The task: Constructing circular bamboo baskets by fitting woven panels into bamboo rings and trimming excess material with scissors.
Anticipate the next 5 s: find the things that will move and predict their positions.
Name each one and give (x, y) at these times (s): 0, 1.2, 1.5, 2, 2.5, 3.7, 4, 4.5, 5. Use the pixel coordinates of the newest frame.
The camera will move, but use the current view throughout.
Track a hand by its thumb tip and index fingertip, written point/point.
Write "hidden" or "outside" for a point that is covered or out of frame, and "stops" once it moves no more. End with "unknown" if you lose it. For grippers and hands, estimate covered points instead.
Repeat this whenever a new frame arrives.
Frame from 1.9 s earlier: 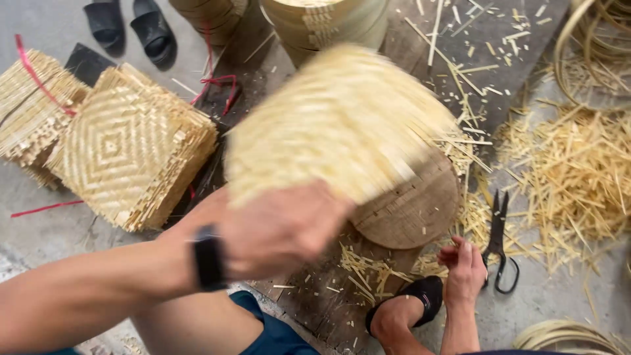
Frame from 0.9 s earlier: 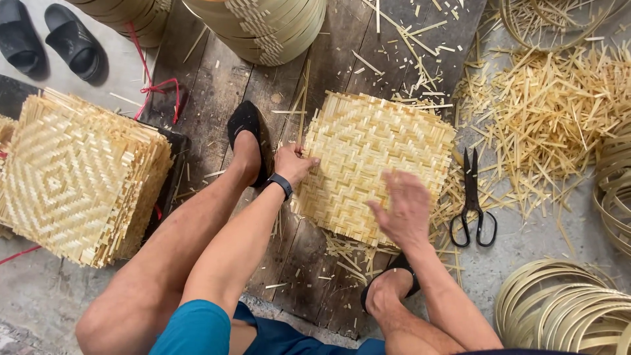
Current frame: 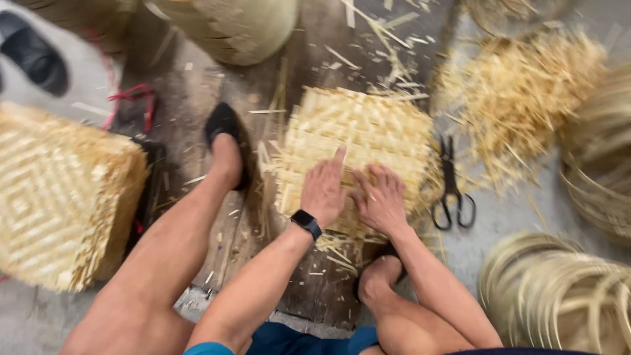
woven bamboo panel: (355, 161) (346, 181) stops
bamboo ring: hidden outside (432, 333) (386, 303) (417, 333) (365, 200) (348, 162) (351, 169) (352, 167)
left hand: (342, 187)/(334, 147) (456, 243)/(469, 184) (402, 216)/(418, 215) (371, 236)/(384, 185) (339, 201)/(353, 258) (267, 151)/(285, 172) (252, 151)/(274, 153) (292, 159)/(287, 154) (297, 159)/(291, 155)
right hand: (355, 197)/(358, 171) outside (576, 251)/(566, 248) (421, 225)/(418, 211) (352, 254)/(400, 242) (487, 174)/(465, 200) (448, 177)/(435, 177) (405, 182)/(413, 172) (403, 184)/(408, 181)

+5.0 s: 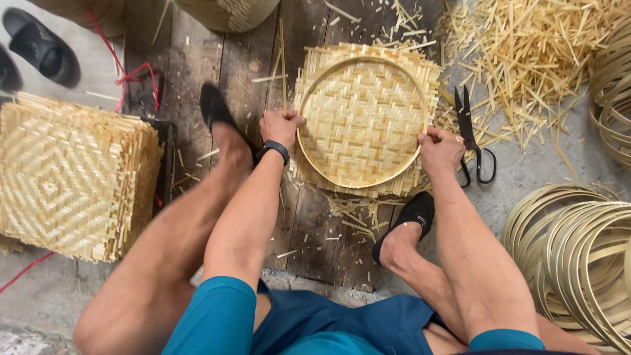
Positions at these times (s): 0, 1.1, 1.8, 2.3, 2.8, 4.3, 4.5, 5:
woven bamboo panel: (365, 120) (365, 120) (359, 130) (360, 147) (359, 136) (364, 152) hidden hidden
bamboo ring: (363, 121) (361, 141) (359, 133) (360, 152) (359, 138) (362, 156) (366, 176) (352, 176)
round wooden mold: hidden hidden hidden hidden hidden hidden (366, 176) (352, 176)
black scissors: (470, 141) (470, 141) (470, 141) (470, 141) (470, 141) (470, 141) (470, 141) (442, 171)
left hand: (302, 119)/(295, 115) (305, 123)/(296, 116) (360, 76)/(362, 74) (361, 74)/(354, 80) (322, 70)/(321, 87) (248, 123)/(272, 121) (285, 121)/(313, 133) (400, 182)/(358, 143)
right hand: (421, 135)/(427, 131) (421, 149)/(430, 138) (365, 90)/(368, 68) (396, 87)/(406, 86) (417, 86)/(415, 105) (474, 172)/(442, 160) (449, 173)/(425, 161) (440, 204)/(462, 191)

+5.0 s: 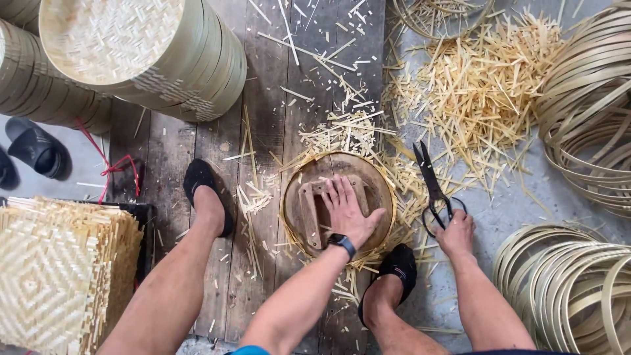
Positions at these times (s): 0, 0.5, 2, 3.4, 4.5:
black scissors: (435, 192) (412, 197) (410, 189) (398, 189) (398, 190)
left hand: (383, 207)/(340, 176) (362, 216)/(358, 181) (336, 240)/(370, 219) (348, 239)/(344, 197) (319, 238)/(343, 216)
right hand: (439, 225)/(459, 210) (415, 220)/(438, 219) (424, 200)/(433, 199) (410, 195)/(424, 196) (415, 198)/(425, 205)

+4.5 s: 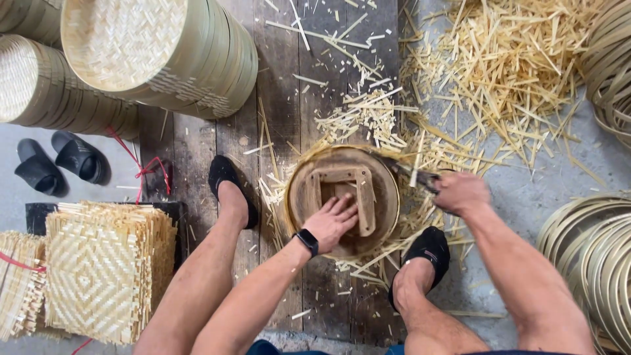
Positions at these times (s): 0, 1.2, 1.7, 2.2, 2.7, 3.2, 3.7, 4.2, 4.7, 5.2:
black scissors: (418, 177) (427, 181) (418, 176) (414, 175) (421, 186) (410, 172) (404, 168) (400, 167) (404, 177) (422, 179)
left hand: (336, 232)/(360, 208) (342, 238)/(369, 201) (381, 212)/(347, 182) (381, 227)/(356, 187) (379, 227)/(359, 186) (375, 232)/(358, 189) (358, 246)/(361, 201) (343, 247)/(363, 210) (384, 218)/(350, 180) (369, 238)/(359, 188)
right hand: (437, 185)/(449, 191) (437, 185)/(450, 188) (442, 185)/(452, 189) (433, 187)/(446, 182) (437, 200)/(449, 204) (424, 184)/(441, 178) (419, 183)/(435, 176) (415, 184)/(435, 169) (414, 193)/(436, 179) (429, 195)/(453, 188)

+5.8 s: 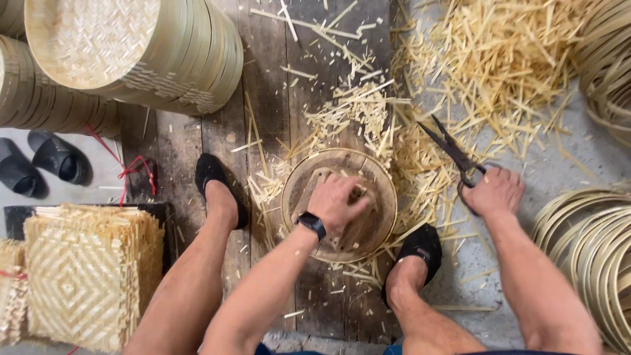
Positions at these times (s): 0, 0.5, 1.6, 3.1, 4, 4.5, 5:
woven bamboo panel: hidden hidden hidden hidden (291, 140) (339, 175) (343, 131)
bamboo ring: (339, 205) (333, 213) (341, 211) (332, 179) (288, 141) (336, 176) (340, 131)
round wooden mold: (339, 205) (334, 215) (341, 212) (340, 181) (360, 193) (348, 182) (337, 171)
black scissors: (459, 158) (441, 170) stops
left hand: (369, 205)/(358, 177) (368, 161)/(361, 159) (300, 177)/(295, 173) (308, 216)/(290, 214) (195, 135)/(219, 142) (309, 151)/(294, 134) (316, 202)/(331, 188)
right hand: (459, 181)/(493, 172) (384, 208)/(391, 207) (390, 223)/(397, 220) (357, 181)/(359, 168) (361, 224)/(384, 183) (400, 231)/(399, 226) (404, 219)/(405, 216)

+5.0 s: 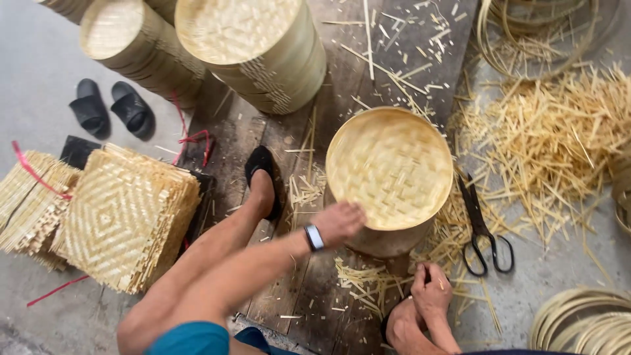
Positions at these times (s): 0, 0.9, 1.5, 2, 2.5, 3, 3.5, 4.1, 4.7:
woven bamboo panel: (389, 170) outside (217, 22) stops
bamboo ring: (389, 169) (227, 1) (229, 30) stops
woven bamboo panel: (110, 219) (110, 219) (110, 219) (106, 226) (138, 210) (173, 128) (385, 198) (380, 189) (384, 192)
left hand: (347, 222)/(364, 214) (234, 53)/(249, 47) (203, 196)/(167, 158) (150, 249)/(146, 240) (206, 208)/(202, 210) (211, 213)/(204, 193) (340, 204)/(329, 181) (330, 190)/(321, 187) (330, 185)/(322, 178)
right hand: (420, 266)/(421, 264) (422, 268)/(424, 267) (423, 267)/(426, 264) (436, 248)/(438, 256) (434, 248)/(437, 251) (433, 252)/(430, 253) (427, 225)/(435, 222) (372, 225)/(378, 198) (379, 226)/(384, 198)

